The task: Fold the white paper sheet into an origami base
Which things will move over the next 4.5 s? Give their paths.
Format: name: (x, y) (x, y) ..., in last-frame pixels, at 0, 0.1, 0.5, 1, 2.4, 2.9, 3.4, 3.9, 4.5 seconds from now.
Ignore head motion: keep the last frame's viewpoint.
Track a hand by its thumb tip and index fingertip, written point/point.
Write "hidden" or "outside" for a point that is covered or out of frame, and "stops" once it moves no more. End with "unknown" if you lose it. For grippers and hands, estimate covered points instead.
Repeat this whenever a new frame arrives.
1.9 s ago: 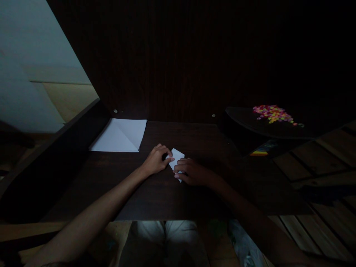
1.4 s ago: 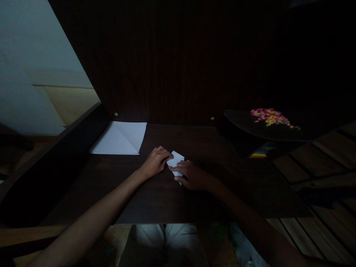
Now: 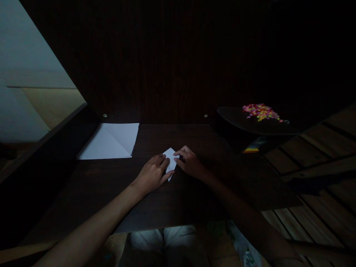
left hand: (173, 172)/(171, 163) (174, 172)/(173, 163) (173, 173)/(175, 163) (172, 173)/(175, 162) (170, 167)/(172, 157) (168, 161)/(168, 147) (168, 159)/(168, 158) (170, 166)/(169, 163) (173, 172)/(171, 151)

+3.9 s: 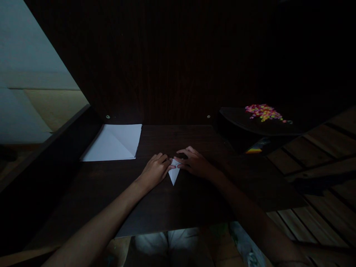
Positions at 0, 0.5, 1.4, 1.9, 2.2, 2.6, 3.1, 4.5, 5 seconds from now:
folded white origami paper: (174, 170) (175, 168) (175, 168) (175, 169) (172, 169) (176, 167) (177, 161) (171, 155) (172, 154)
left hand: (174, 167)/(173, 164) (177, 173)/(175, 152) (177, 173)/(178, 162) (176, 170)/(176, 158) (169, 165)/(174, 151) (171, 158)/(173, 155) (165, 162)/(177, 155) (169, 162)/(170, 162) (168, 159)/(169, 159)
right hand: (178, 167)/(172, 160) (181, 159)/(178, 159) unknown

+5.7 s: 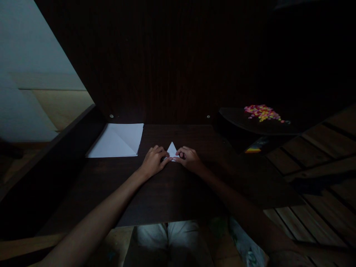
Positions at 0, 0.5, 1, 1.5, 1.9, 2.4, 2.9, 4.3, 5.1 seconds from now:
left hand: (171, 159)/(169, 158) (171, 161)/(169, 155) (166, 158)/(172, 156) (168, 161)/(174, 158) (173, 155)/(171, 155) (173, 152)/(170, 151) (181, 165)/(178, 159) (168, 150)/(170, 152) (171, 153)/(169, 140)
right hand: (174, 159)/(177, 157) (176, 161)/(176, 157) (179, 158)/(175, 159) (184, 160)/(178, 160) (180, 154)/(180, 154) (178, 153)/(179, 152) (181, 149)/(182, 150) (183, 155)/(180, 160) (180, 159)/(180, 146)

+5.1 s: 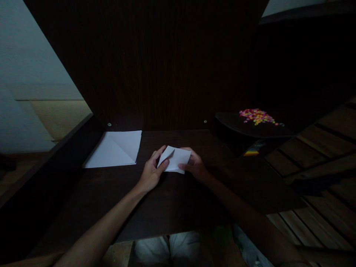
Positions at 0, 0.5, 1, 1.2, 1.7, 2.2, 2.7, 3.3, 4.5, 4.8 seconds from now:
folded white origami paper: (175, 159) (170, 158) (173, 157) (172, 159) (173, 161) (172, 160) (173, 168) stops
left hand: (169, 160)/(167, 147) (165, 154)/(161, 153) (169, 163)/(163, 158) (169, 163)/(165, 157) (169, 161)/(167, 161) (169, 161)/(166, 161) (166, 170)/(170, 163) (166, 177)/(166, 162) (164, 175)/(166, 172) (166, 179)/(166, 171)
right hand: (178, 166)/(179, 152) (174, 167)/(173, 163) (182, 154)/(184, 157) (180, 157)/(181, 157) (180, 156)/(180, 158) (179, 157)/(180, 159) (178, 164)/(174, 160) (177, 178)/(175, 162) (177, 176)/(178, 169) (178, 180)/(176, 173)

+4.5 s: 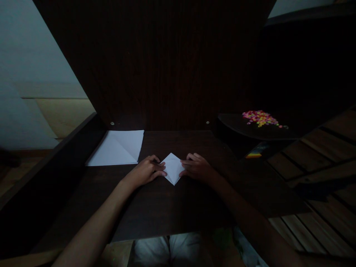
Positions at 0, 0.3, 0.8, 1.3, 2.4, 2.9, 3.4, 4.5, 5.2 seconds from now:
left hand: (166, 175)/(168, 172) (167, 179)/(168, 171) (168, 178)/(167, 173) (167, 174)/(167, 173) (164, 169)/(169, 155) (164, 168)/(171, 158) (166, 166)/(169, 158) (166, 166)/(166, 156) (166, 168)/(165, 167)
right hand: (179, 176)/(180, 170) (179, 180)/(177, 173) (181, 173)/(178, 174) (179, 173)/(178, 175) (176, 177)/(174, 158) (181, 169)/(174, 157) (178, 164)/(177, 158) (179, 164)/(177, 158) (178, 164)/(174, 158)

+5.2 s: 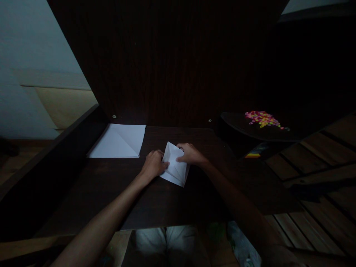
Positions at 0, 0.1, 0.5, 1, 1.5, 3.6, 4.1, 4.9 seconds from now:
folded white origami paper: (175, 164) (175, 164) (175, 165) (170, 165) (171, 165) (175, 171) stops
left hand: (167, 163)/(166, 162) (166, 163)/(165, 163) (166, 163)/(164, 159) (165, 162)/(162, 149) (169, 161)/(166, 145) (166, 163)/(169, 165) (167, 164)/(173, 163) (180, 179)/(175, 170)
right hand: (178, 160)/(175, 154) (178, 160)/(174, 154) (178, 160)/(173, 152) (176, 166)/(175, 146) (172, 157)/(173, 140) unknown

